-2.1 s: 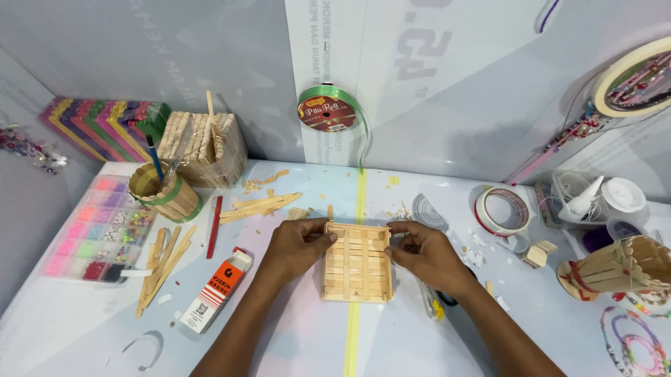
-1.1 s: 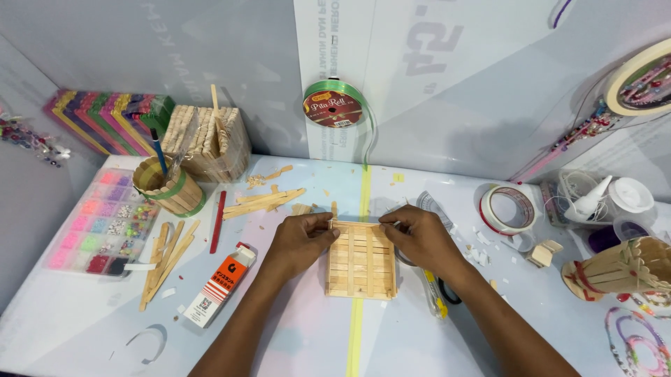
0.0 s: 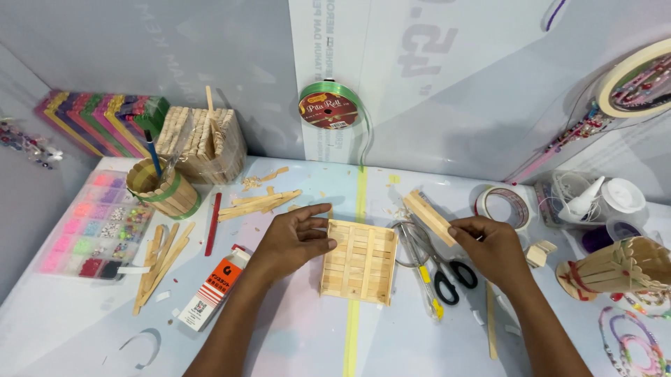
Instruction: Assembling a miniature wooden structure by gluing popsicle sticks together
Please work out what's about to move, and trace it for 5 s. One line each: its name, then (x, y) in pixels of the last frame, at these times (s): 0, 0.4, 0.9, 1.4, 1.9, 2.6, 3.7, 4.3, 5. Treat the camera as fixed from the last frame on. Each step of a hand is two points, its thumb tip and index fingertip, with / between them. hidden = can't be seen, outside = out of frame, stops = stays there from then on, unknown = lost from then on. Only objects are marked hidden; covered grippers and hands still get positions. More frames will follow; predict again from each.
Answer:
narrow popsicle-stick panel: (431, 218) (444, 230) (448, 230) (444, 233) (442, 233) (439, 232) (437, 228) (434, 215) (365, 229)
left hand: (330, 247)/(327, 206) (332, 246)/(329, 205) (333, 246)/(333, 216) (335, 249)/(335, 223) (331, 255)/(333, 223) (330, 255)/(329, 207) (329, 255)/(331, 213) (332, 255)/(332, 219) (338, 252)/(334, 224)
right hand: (456, 230)/(450, 224) (467, 248)/(462, 251) (466, 247)/(463, 246) (462, 252)/(463, 244) (452, 254)/(462, 248) (448, 254)/(458, 244) (454, 248)/(457, 246) (458, 232)/(453, 230) (400, 241)/(391, 233)

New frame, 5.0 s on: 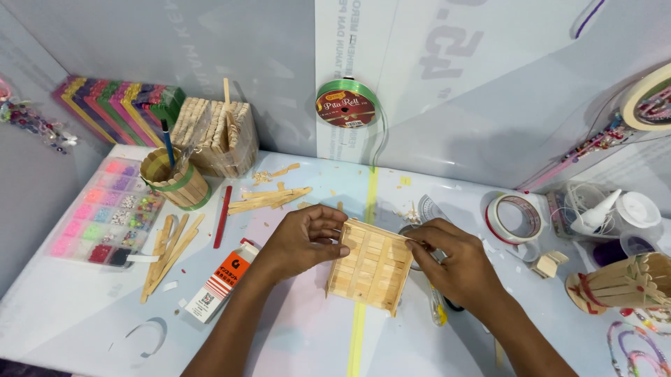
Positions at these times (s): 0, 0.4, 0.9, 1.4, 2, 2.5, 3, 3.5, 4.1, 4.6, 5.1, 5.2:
right hand: (413, 244)/(404, 235) (410, 242)/(399, 235) (408, 243)/(397, 238) (406, 245)/(396, 239) (422, 227)/(407, 237) (422, 232)/(404, 237) (415, 241)/(402, 235) (409, 245)/(401, 234) stops

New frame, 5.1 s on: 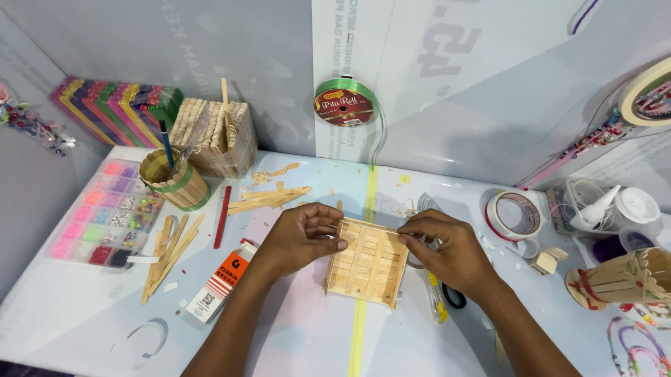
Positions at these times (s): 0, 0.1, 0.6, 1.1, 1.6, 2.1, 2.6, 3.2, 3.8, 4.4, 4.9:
right hand: (406, 240)/(396, 232) (407, 240)/(396, 233) (406, 240)/(394, 232) (405, 240)/(393, 233) (404, 234)/(395, 231) (413, 223)/(400, 232) (409, 228)/(400, 232) (409, 235)/(400, 227) (405, 247)/(402, 226) stops

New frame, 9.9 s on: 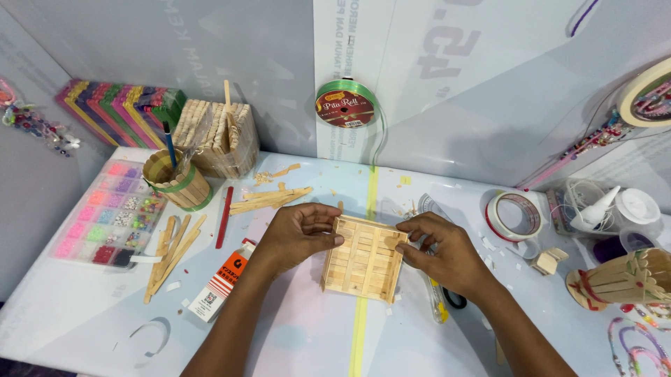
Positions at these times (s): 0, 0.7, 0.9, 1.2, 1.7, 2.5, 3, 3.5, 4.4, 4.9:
square popsicle-stick tray: (364, 260) (364, 259) (364, 259) (364, 259) (364, 260) (363, 259) (363, 260) (362, 256) (350, 280) (338, 267)
narrow popsicle-stick panel: (370, 222) (370, 222) (370, 221) (371, 222) (370, 222) (369, 222) (370, 223) (370, 218) (446, 222) (439, 229)
left hand: (339, 245)/(339, 215) (339, 245)/(339, 215) (339, 245)/(339, 214) (339, 245)/(339, 215) (338, 244)/(339, 214) (339, 244)/(338, 214) (340, 245)/(340, 215) (337, 243)/(335, 204) (326, 268)/(335, 234) (321, 241)/(325, 213)
right hand: (402, 249)/(397, 227) (401, 249)/(398, 227) (401, 249)/(397, 227) (401, 249)/(397, 227) (401, 249)/(398, 227) (397, 235)/(390, 228) (396, 235)/(389, 227) (397, 232)/(392, 224) (466, 238)/(467, 230) (455, 238)/(449, 231)

